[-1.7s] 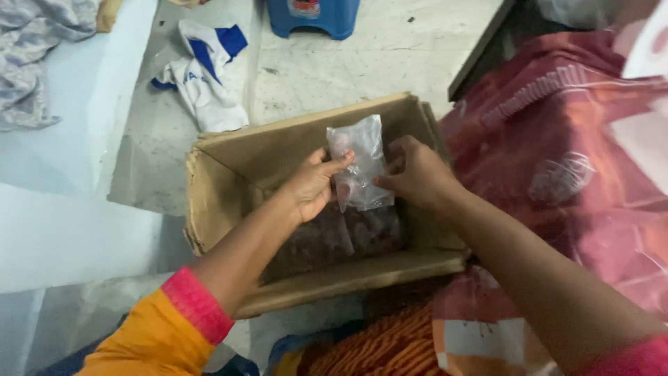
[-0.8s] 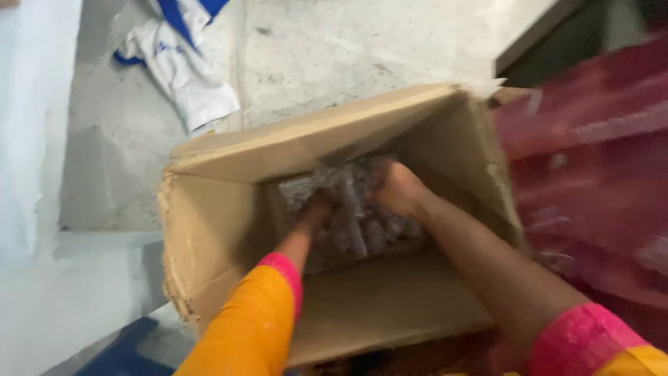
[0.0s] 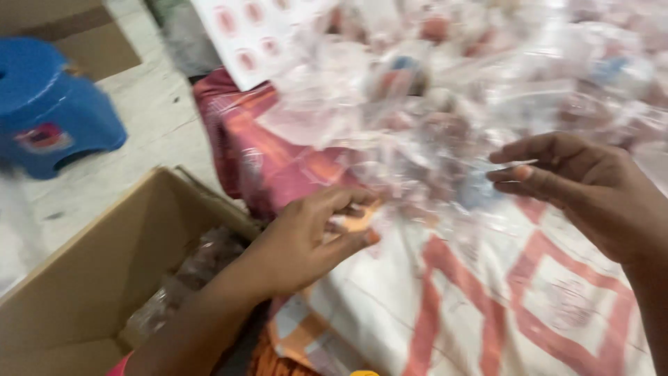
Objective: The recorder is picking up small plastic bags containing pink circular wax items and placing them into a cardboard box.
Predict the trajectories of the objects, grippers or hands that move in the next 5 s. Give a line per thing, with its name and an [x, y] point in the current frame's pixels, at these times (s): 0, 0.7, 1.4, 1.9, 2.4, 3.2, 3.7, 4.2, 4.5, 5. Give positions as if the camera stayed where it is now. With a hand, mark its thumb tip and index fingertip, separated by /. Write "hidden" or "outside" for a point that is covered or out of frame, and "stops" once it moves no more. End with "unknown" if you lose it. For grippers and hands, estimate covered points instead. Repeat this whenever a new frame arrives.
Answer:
clear bag of pink wax rounds: hidden [565, 126] [616, 177] [631, 209] [633, 199] [627, 196] [649, 204] [632, 183] [623, 185] [629, 196]
left hand: [371, 235]/[369, 198] [506, 137]/[502, 108] [548, 184]/[558, 114] [548, 202]/[531, 136] [562, 198]/[550, 186] [561, 177]/[545, 168] [595, 192]/[584, 164] [550, 176]/[541, 177] [539, 164]/[522, 146] [547, 201]/[541, 177]
right hand: [506, 176]/[492, 165] [560, 176]/[545, 171] [593, 186]/[582, 186] [605, 215]/[593, 214] [575, 276]/[578, 272] [595, 270]/[600, 272] [633, 219]/[615, 221] [622, 212]/[633, 226] [626, 213]/[644, 218] [589, 234]/[588, 219]

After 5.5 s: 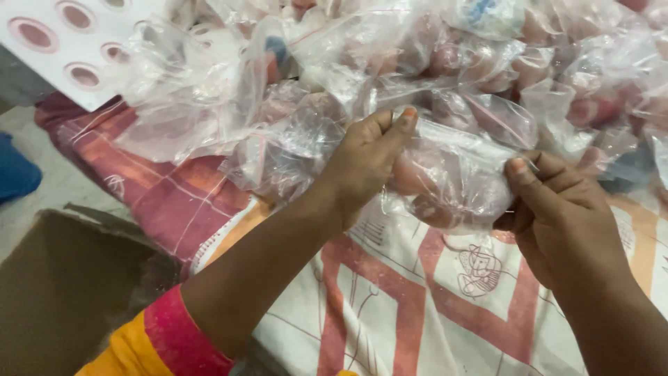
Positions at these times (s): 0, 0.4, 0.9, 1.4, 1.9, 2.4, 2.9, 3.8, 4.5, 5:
clear bag of pink wax rounds: [451, 175] outside outside outside [82, 321] [122, 320] [94, 339] stops
left hand: [412, 117]/[415, 143] [136, 262]/[145, 182] outside/[1, 238] [57, 271]/[65, 254] [137, 306]/[141, 299] [196, 295]/[187, 296] [193, 311]/[181, 317] [335, 175]/[336, 149] [343, 175]/[358, 158] [314, 166]/[317, 161]
right hand: [517, 159]/[494, 164] [265, 195]/[274, 192] [30, 295]/[82, 253] [73, 302]/[103, 253] [105, 304]/[120, 260] [99, 307]/[115, 267] [91, 299]/[98, 259] [421, 148]/[422, 139] [426, 130]/[415, 132] [400, 172]/[411, 166]

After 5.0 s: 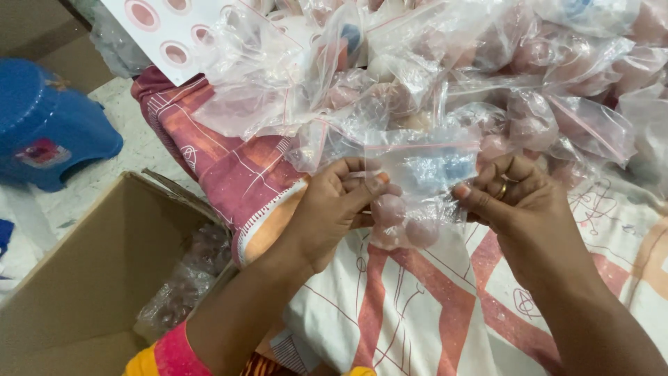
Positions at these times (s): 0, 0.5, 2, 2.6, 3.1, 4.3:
clear bag of pink wax rounds: [417, 190] [405, 185] [416, 201] [411, 197] [415, 190] [393, 212]
left hand: [377, 178]/[380, 173] [365, 174]/[344, 152] [384, 190]/[369, 153] [368, 182]/[354, 132] [376, 189]/[360, 146] [337, 175]/[350, 173]
right hand: [464, 191]/[476, 186] [454, 201]/[454, 172] [472, 197]/[470, 192] [484, 187]/[474, 189] [453, 202]/[478, 200] [451, 190]/[434, 191]

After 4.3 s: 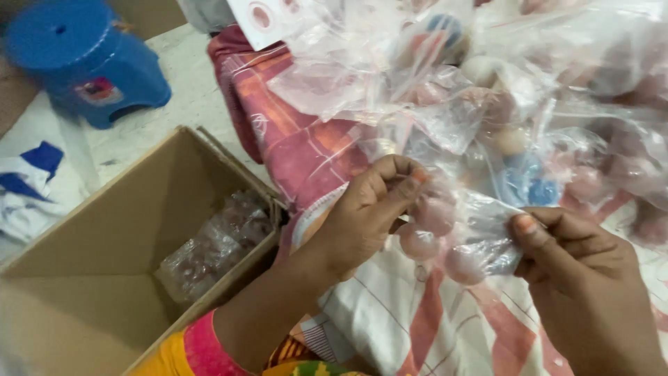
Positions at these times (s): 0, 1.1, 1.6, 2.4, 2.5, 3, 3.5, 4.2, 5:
clear bag of pink wax rounds: [459, 232] [240, 257] [271, 264] [261, 257] [256, 256] [282, 263] hidden hidden hidden
left hand: [415, 181]/[423, 182] [240, 251]/[235, 233] [267, 266]/[266, 251] [266, 257]/[265, 246] [268, 260]/[266, 249] [289, 270]/[288, 267] [218, 220]/[226, 217] [374, 200]/[380, 168] [445, 166]/[444, 110]
right hand: [527, 223]/[505, 220] [149, 228]/[170, 208] [178, 232]/[195, 222] [138, 211]/[151, 208] [139, 210]/[153, 206] [130, 215]/[148, 204] [154, 208]/[172, 194] [510, 189]/[519, 175] [558, 155]/[548, 156]

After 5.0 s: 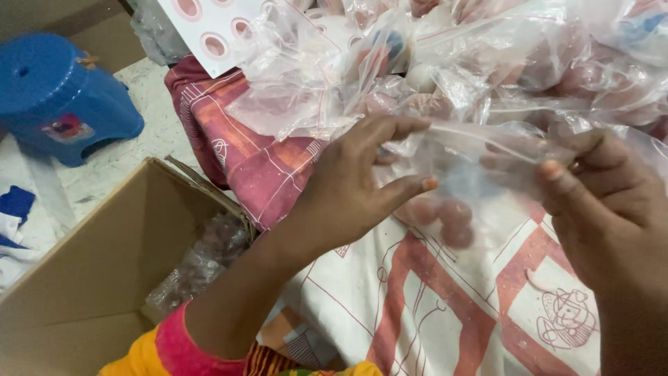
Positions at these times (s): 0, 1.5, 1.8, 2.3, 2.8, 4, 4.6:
clear bag of pink wax rounds: [464, 186] [532, 147] [531, 128] [513, 136] [502, 139] [514, 146] [290, 179]
left hand: [434, 187]/[425, 130] [506, 144]/[518, 147] [492, 121]/[485, 133] [463, 77]/[439, 45] [476, 91]/[476, 60] [490, 111]/[471, 88] [206, 166]/[245, 151]
right hand: [540, 165]/[531, 167] [603, 134]/[597, 127] [591, 135]/[585, 146] [591, 133]/[607, 136] [552, 158]/[566, 124] [602, 132]/[590, 141] [368, 196]/[361, 172]

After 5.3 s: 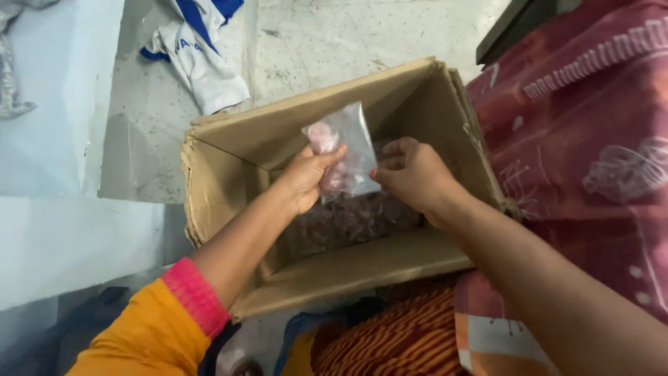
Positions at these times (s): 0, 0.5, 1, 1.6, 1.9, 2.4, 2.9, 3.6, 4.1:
clear bag of pink wax rounds: [342, 155] [304, 186] hidden hidden hidden hidden hidden hidden hidden
left hand: [342, 151]/[341, 148] [309, 180]/[299, 176] [376, 199]/[374, 199] outside outside outside outside outside outside
right hand: [373, 173]/[380, 159] [369, 179]/[381, 172] [415, 259]/[413, 231] outside outside outside outside outside outside

